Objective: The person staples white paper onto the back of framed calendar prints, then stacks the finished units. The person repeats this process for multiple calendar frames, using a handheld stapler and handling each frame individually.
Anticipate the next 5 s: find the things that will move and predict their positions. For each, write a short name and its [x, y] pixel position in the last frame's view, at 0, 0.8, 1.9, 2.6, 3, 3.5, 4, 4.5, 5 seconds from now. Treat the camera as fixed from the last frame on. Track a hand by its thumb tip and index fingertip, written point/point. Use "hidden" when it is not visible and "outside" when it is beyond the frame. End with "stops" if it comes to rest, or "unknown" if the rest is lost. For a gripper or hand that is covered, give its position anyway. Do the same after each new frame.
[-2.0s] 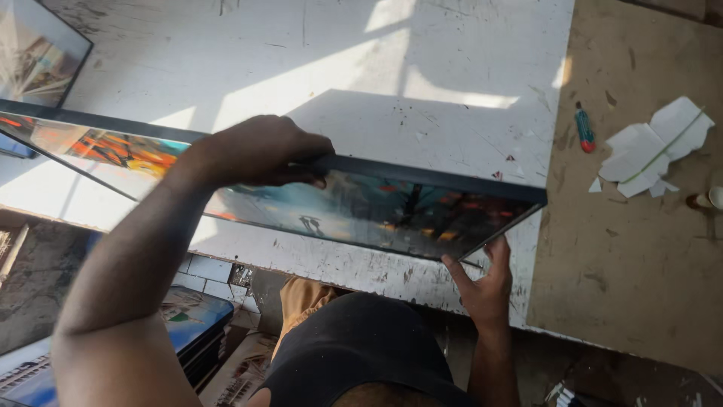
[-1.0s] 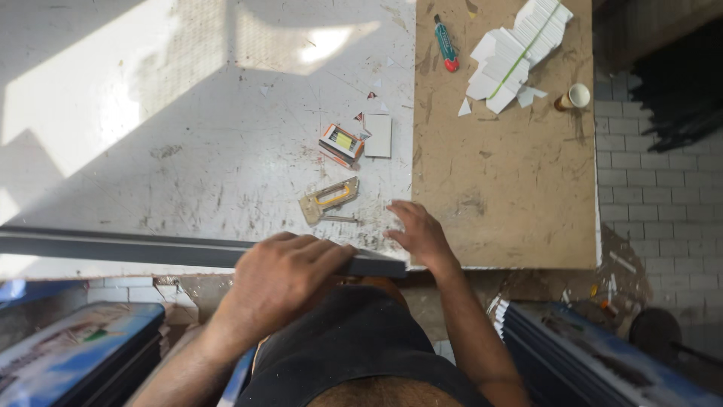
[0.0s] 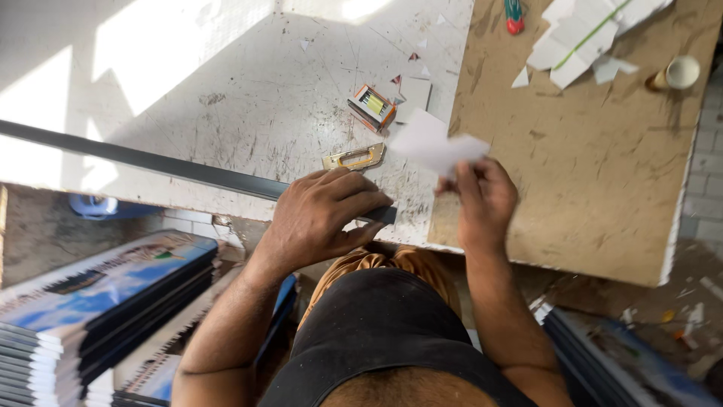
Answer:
long black-framed print: [130, 158] [209, 184] [174, 179] [183, 204] [195, 204] [189, 210] [198, 209] [200, 205] [192, 209]
yellow metal staple gun: [354, 158] [354, 158] [354, 158] [354, 204] [381, 258] [353, 236] [396, 246] [390, 262] [354, 203]
white paper corner piece: [435, 145] [402, 211] [381, 244] [334, 243] [334, 250] stops
left hand: [385, 223]/[384, 202] [387, 224]/[383, 207] [369, 271]/[375, 249] [348, 278]/[348, 262] [349, 279]/[351, 266] [351, 286]/[351, 272] [353, 279]/[353, 269] stops
right hand: [463, 169]/[461, 166] [403, 230]/[417, 221] [340, 199]/[349, 192] [358, 213]/[359, 215] [385, 263]/[386, 248] [351, 244]/[366, 239] [401, 244]/[392, 236] [394, 272]/[397, 238] [346, 209]/[361, 204]

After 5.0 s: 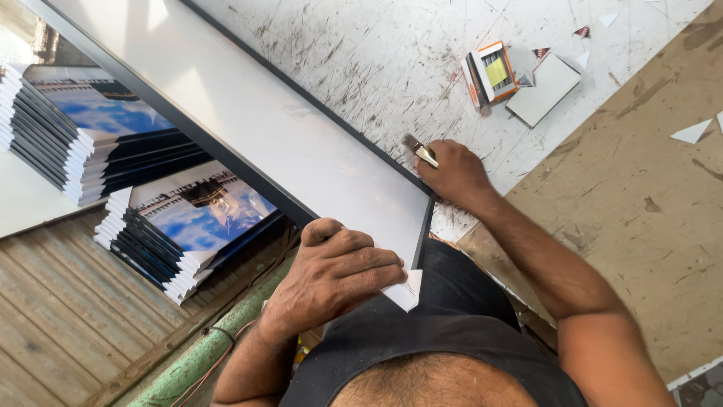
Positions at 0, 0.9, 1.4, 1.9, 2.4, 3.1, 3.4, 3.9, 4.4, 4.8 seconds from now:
long black-framed print: [243, 113] [173, 93] [205, 79] [443, 364] [160, 271] [34, 159] outside [43, 167] [176, 181] [197, 169]
yellow metal staple gun: [423, 153] [440, 117] [440, 117] [440, 117] [440, 117] [440, 117] [440, 117] [440, 117] [440, 117] [428, 115]
white paper corner piece: [406, 292] [417, 270] [551, 339] hidden hidden hidden hidden hidden hidden hidden
white paper corner piece: [544, 89] [575, 74] outside [581, 233] [529, 231] [195, 122] [189, 110] [213, 150] [203, 196] [194, 211]
left hand: [391, 282]/[403, 274] [387, 276]/[409, 237] [292, 138]/[271, 113] [309, 146]/[315, 133] [188, 149]/[182, 118] [192, 141]/[152, 78] [152, 126]/[124, 100] [177, 154]/[164, 107] [182, 193]/[193, 176] [172, 200]/[196, 197]
right hand: [413, 161]/[431, 160] [598, 88]/[593, 93] outside [585, 296]/[600, 296] [520, 292]/[521, 287] [153, 127]/[130, 113] [162, 130]/[143, 114] [197, 121]/[219, 130] [357, 92]/[377, 100] [397, 127]/[412, 112]

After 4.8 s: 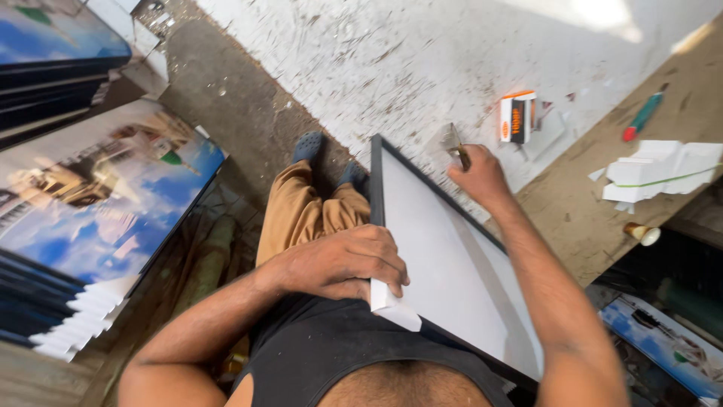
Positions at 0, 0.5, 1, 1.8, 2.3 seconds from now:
long black-framed print: [480, 283] [480, 284] [485, 294] [470, 181] [467, 17]
yellow metal staple gun: [451, 148] [434, 293] [472, 196] [515, 216] [515, 216]
white paper corner piece: [392, 305] [390, 308] [390, 306] outside [545, 177]
left hand: [373, 301]/[396, 289] [375, 310]/[397, 289] [376, 306]/[393, 290] [350, 75]/[351, 64] [380, 117]/[374, 104]
right hand: [446, 164]/[456, 151] [441, 307]/[450, 317] [470, 215]/[485, 211] [579, 321]/[606, 329] [582, 54]/[574, 72]

